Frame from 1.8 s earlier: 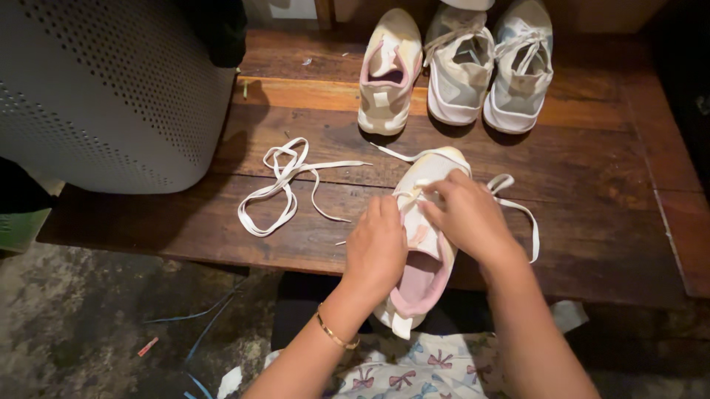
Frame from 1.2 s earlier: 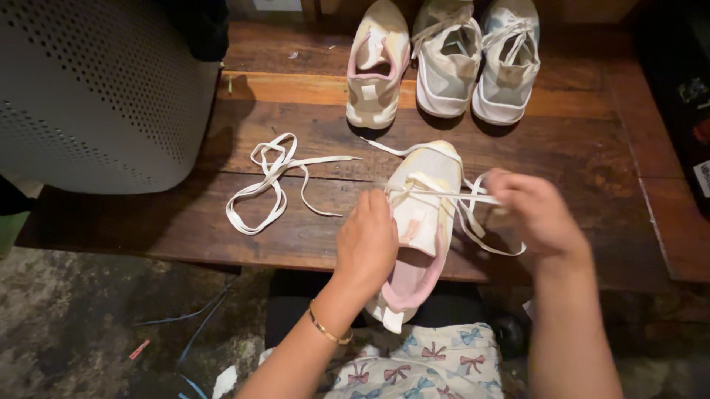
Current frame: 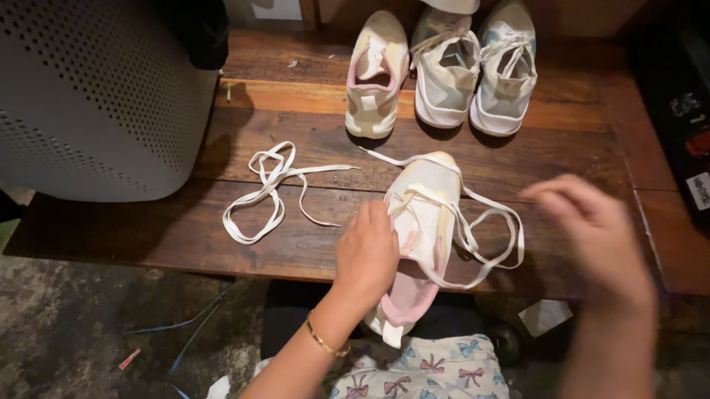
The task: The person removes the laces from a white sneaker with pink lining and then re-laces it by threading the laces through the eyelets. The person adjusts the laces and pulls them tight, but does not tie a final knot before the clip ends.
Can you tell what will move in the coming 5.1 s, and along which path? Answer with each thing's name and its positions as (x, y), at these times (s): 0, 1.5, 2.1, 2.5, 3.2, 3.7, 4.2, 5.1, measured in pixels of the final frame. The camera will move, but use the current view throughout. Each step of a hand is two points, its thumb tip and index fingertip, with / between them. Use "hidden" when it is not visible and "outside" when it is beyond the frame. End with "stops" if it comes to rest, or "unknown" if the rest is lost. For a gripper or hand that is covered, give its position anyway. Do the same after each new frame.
white sneaker with pink lining: (417, 244) (409, 239) (406, 244) (414, 239) (404, 243) stops
white shoelace: (472, 222) (372, 176) (414, 198) (343, 214) (375, 193) (337, 192) (347, 198) (314, 193)
left hand: (393, 228)/(383, 215) (287, 133)/(297, 142) (404, 200)/(398, 193) (234, 175)/(218, 167) (373, 188)/(365, 190) (283, 179)/(283, 180) (356, 201)/(342, 191) (263, 186)/(251, 187)
right hand: (540, 203)/(529, 203) (425, 231)/(424, 227) (416, 230)/(420, 214) (422, 229)/(452, 177) (417, 219)/(411, 219) (420, 220)/(411, 224) (417, 214)/(432, 225) (424, 211)/(427, 226)

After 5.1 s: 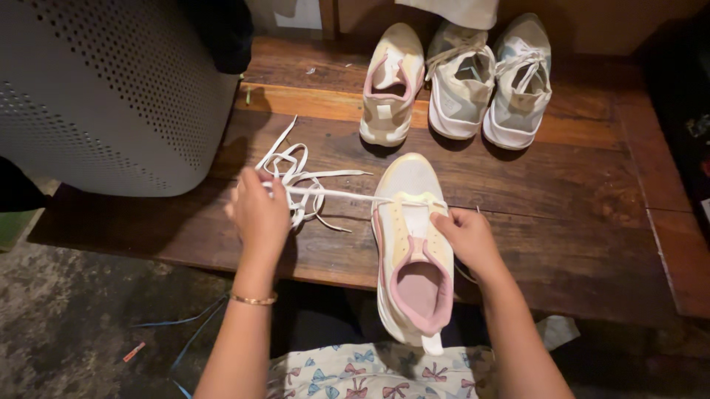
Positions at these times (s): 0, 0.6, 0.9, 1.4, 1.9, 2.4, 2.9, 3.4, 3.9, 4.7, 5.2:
white sneaker with pink lining: (413, 249) (414, 246) (411, 250) (410, 245) (411, 248) (410, 248) (406, 249) (432, 237) (434, 227) (404, 225) (325, 115)
white shoelace: (327, 193) (306, 208) (324, 186) (306, 205) (314, 195) (303, 208) (322, 188) (299, 208) (266, 196) stops
left hand: (277, 183)/(265, 183) (371, 188)/(366, 199) (289, 167)/(291, 181) (399, 195)/(381, 200) (282, 162)/(282, 171) (397, 197)/(378, 202) (308, 165)/(306, 173) (278, 155)/(282, 167) (437, 326)/(416, 271) (433, 294)/(400, 282) (350, 160)/(316, 139)
right hand: (435, 216)/(437, 231) (437, 215)/(432, 228) (432, 217)/(437, 235) (436, 216)/(425, 228) (438, 217)/(429, 229) (438, 217)/(427, 229) (436, 217)/(427, 228) (462, 215)/(451, 222) (477, 205)/(457, 214) (441, 201)/(438, 183) (375, 137)/(387, 88)

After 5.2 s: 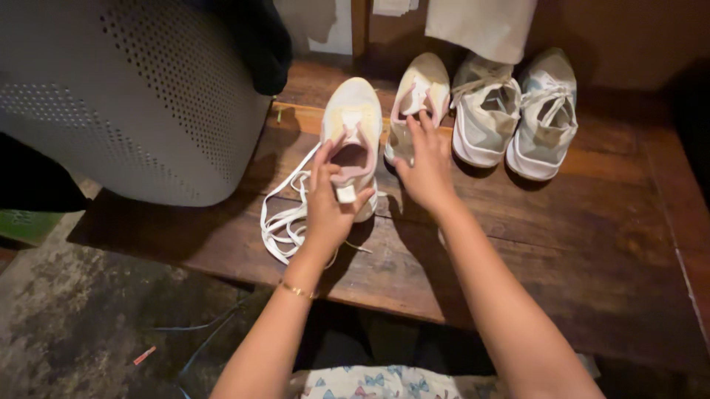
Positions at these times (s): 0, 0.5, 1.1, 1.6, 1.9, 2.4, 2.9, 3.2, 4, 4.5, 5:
white sneaker with pink lining: (352, 144) (363, 111) stops
white sneaker with pink lining: (419, 105) (415, 100) (416, 109) (444, 203) (443, 228) (446, 250) stops
white shoelace: (291, 216) (291, 216) (291, 216) (291, 216) (291, 216) (305, 217) (383, 231) (389, 234) (483, 176) (431, 221) (523, 200)
left hand: (372, 187)/(340, 165) (377, 151)/(354, 126) (376, 143)/(346, 110) (361, 236)/(366, 230) (367, 229)/(371, 224) (366, 200)/(360, 196) (372, 235)/(382, 220) (359, 222)/(363, 214) (280, 151)/(279, 155) (421, 181)/(423, 166) (308, 160)/(306, 151)
right hand: (396, 163)/(411, 118) (402, 156)/(403, 135) (399, 149)/(410, 128) (455, 273)/(462, 250) (446, 305)/(453, 285) (463, 288)/(468, 260) (553, 193)/(543, 199) (476, 202)/(462, 195) (660, 203)/(634, 201) (422, 230)/(430, 207) (674, 198)/(648, 198)

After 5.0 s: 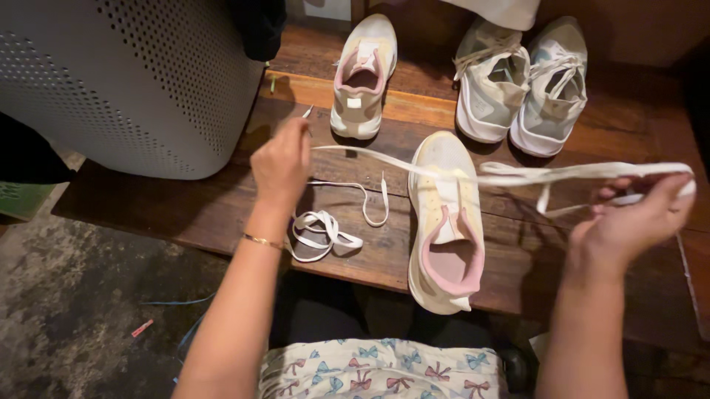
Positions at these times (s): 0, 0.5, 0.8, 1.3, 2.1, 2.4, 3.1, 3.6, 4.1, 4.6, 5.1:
white sneaker with pink lining: (446, 222) (446, 222) (446, 222) (450, 233) (403, 212) (402, 210) (396, 220) (389, 223) (389, 222) (391, 225) (390, 228)
white shoelace: (527, 174) (568, 210) (572, 217) (581, 224) (577, 207) (571, 210) (569, 211) (569, 219) (568, 218) (568, 221) (563, 224)
left hand: (306, 132)/(304, 122) (369, 223)/(377, 202) (423, 216)/(414, 208) (462, 238)/(442, 229) (438, 238)/(431, 220) (441, 231)/(431, 217) (424, 214)/(422, 208) (420, 221)/(419, 216) (417, 219)/(418, 218) (428, 220)/(420, 212) (403, 129)/(396, 122)
right hand: (686, 175)/(659, 175) outside (601, 210)/(613, 207) (469, 200)/(473, 185) (478, 236)/(476, 226) (457, 231)/(460, 224) (442, 236)/(442, 224) (436, 233)/(441, 231) (438, 233)/(440, 230) (438, 237)/(445, 212) (433, 237)/(435, 209)

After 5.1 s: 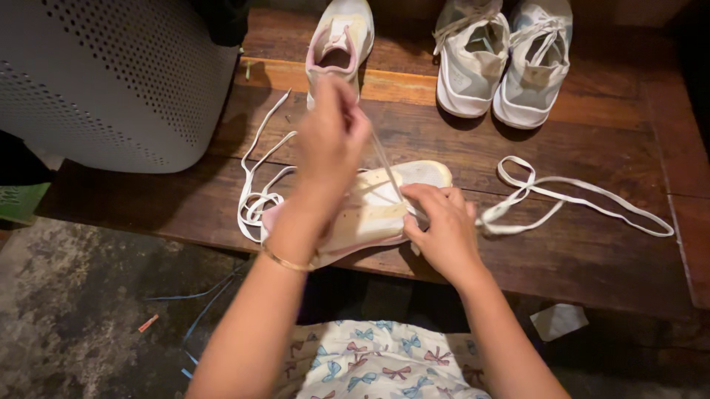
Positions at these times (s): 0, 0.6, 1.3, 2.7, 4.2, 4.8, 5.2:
white sneaker with pink lining: (361, 213) (362, 214) (438, 153) (434, 157) (411, 156) (410, 179) (419, 216)
left hand: (358, 108)/(348, 101) (375, 196)/(374, 169) (389, 188)/(386, 178) (403, 211)/(407, 178) (375, 100)/(367, 105) (326, 119)/(330, 124) (307, 157)/(294, 150)
right hand: (406, 219)/(405, 190) (421, 189)/(408, 189) (426, 183)/(414, 181) (432, 182)/(423, 181) (411, 206)/(444, 175) (451, 205)/(452, 166) (453, 233)/(442, 187)

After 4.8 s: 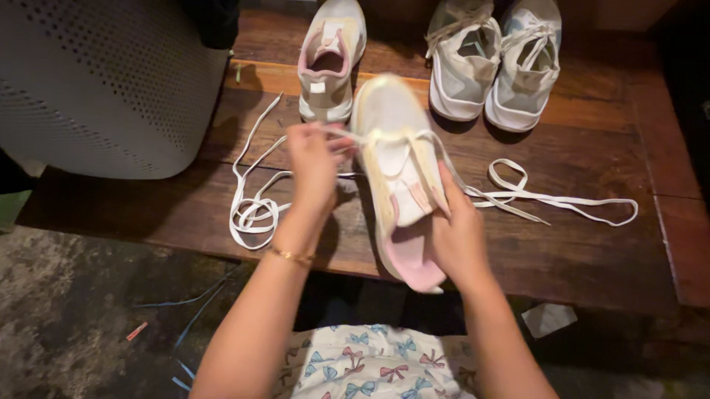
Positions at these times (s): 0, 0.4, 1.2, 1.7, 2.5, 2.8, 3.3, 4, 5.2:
white sneaker with pink lining: (402, 183) (411, 220) (409, 220) (406, 220) (408, 230) (406, 233) (406, 233) (413, 230) (400, 236)
white shoelace: (514, 196) (502, 189) (503, 185) (495, 183) (467, 181) (434, 183) (435, 175) (390, 181) (413, 184)
left hand: (316, 123)/(320, 127) (297, 161)/(284, 155) (370, 171)/(373, 184) (297, 154)/(284, 149) (258, 138)/(262, 153) (328, 165)/(318, 177) (322, 169)/(305, 144) (220, 124)/(230, 135) (274, 108)/(266, 115)
right hand: (442, 208)/(443, 169) (445, 236)/(434, 190) (439, 236)/(416, 214) (426, 248)/(414, 211) (430, 207)/(442, 200) (430, 190)/(441, 183) (516, 154)/(544, 138) (425, 204)/(444, 194) (568, 112)/(571, 93)

